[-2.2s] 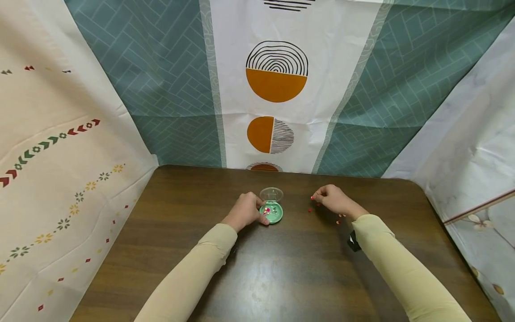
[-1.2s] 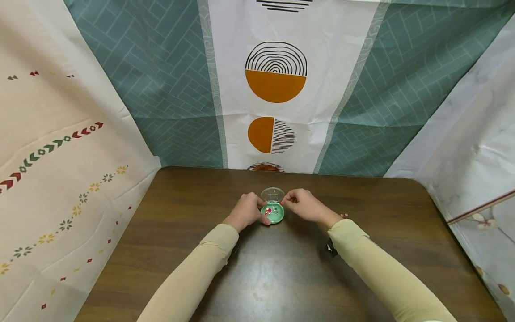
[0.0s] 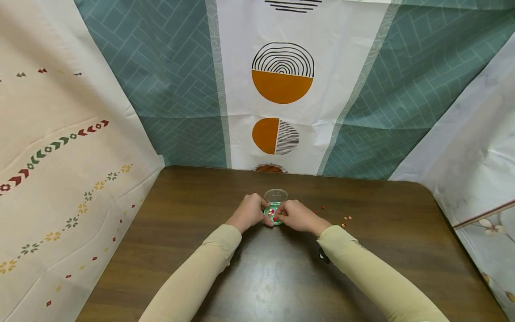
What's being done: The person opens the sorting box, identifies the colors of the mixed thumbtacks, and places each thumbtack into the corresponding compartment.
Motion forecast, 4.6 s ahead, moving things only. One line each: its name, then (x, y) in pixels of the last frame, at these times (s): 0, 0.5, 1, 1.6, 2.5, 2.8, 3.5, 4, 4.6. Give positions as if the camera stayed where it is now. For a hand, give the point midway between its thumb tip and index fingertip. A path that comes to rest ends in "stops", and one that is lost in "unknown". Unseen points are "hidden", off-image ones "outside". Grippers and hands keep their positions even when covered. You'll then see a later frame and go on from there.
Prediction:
red thumbtack: (323, 207) (323, 207) (323, 207) (323, 207) (323, 207) (324, 207) (324, 207) (324, 207) (307, 196)
right hand: (275, 220) (275, 220) (276, 220) (306, 191) (324, 207) (324, 208) (323, 208) (322, 206) (308, 198)

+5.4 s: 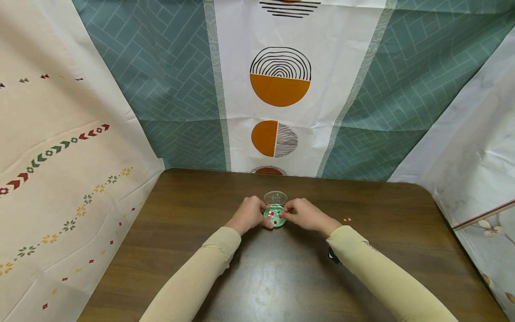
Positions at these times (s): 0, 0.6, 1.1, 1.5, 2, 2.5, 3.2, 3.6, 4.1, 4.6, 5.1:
red thumbtack: (313, 214) (313, 214) (313, 214) (313, 214) (313, 214) (313, 214) (313, 213) (311, 210) (303, 206) (293, 200) (281, 209)
right hand: (281, 217) (278, 222) (279, 224) (280, 224) (294, 204) (315, 210) (314, 216) (312, 211) (304, 205) (292, 202) (279, 209)

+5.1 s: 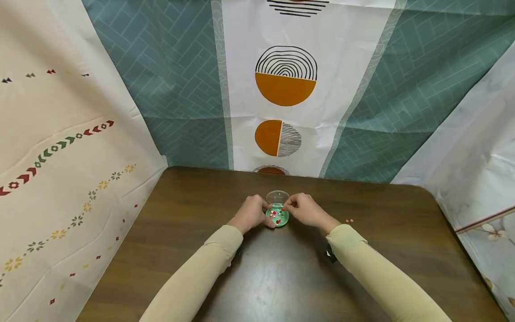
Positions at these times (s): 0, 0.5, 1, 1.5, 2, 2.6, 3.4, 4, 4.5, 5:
red thumbtack: (283, 208) (275, 216) stops
pink thumbtack: (352, 220) (352, 220) (352, 220) (352, 220) (352, 220) (352, 220) (352, 220) (351, 220) (352, 219) (340, 208)
right hand: (282, 209) (275, 219) (273, 222) (274, 222) (273, 222) (290, 207) (347, 205) (350, 220) (351, 220) (337, 208)

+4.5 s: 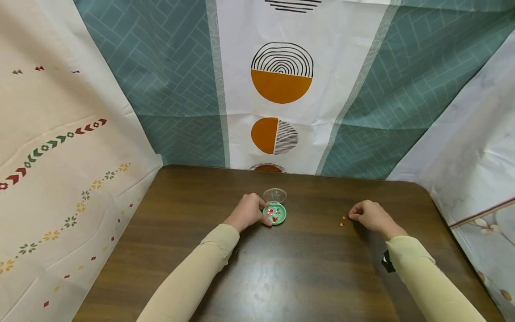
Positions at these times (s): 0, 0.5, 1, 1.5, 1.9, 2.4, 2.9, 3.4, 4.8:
pink thumbtack: (348, 216) (336, 205) (322, 200) (294, 203) (274, 205) (267, 209) stops
right hand: (347, 217) (334, 206) (320, 200) (291, 203) (272, 206) (265, 209) (265, 209) (291, 197) (342, 216)

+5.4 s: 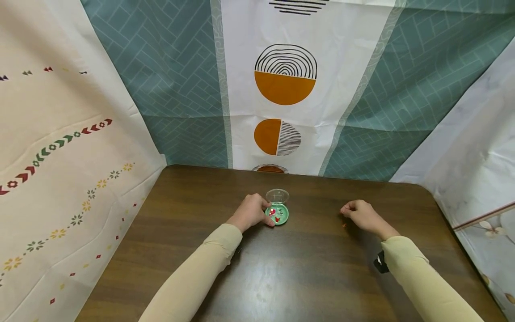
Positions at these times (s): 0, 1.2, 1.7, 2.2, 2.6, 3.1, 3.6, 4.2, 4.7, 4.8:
light orange thumbtack: (341, 211) (285, 207) (275, 214) (275, 215) (275, 215) stops
right hand: (339, 212) (284, 209) (274, 216) (273, 216) (276, 214) (300, 200) (338, 218) (344, 226) (342, 221) (339, 219)

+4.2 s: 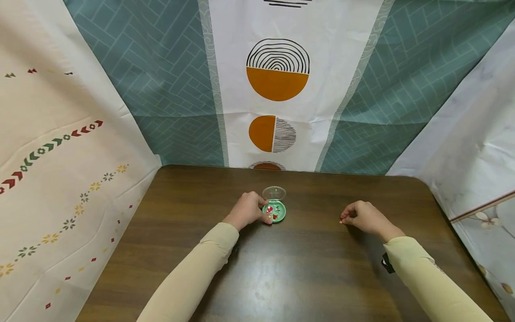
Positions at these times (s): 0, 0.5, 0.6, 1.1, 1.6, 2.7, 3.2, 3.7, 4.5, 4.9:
red-orange thumbtack: (340, 221) (339, 216) (336, 214) (324, 206) (302, 204) (277, 214) stops
right hand: (341, 221) (338, 216) (336, 214) (322, 205) (301, 204) (275, 213) (274, 214) (274, 214) (326, 207) (343, 220)

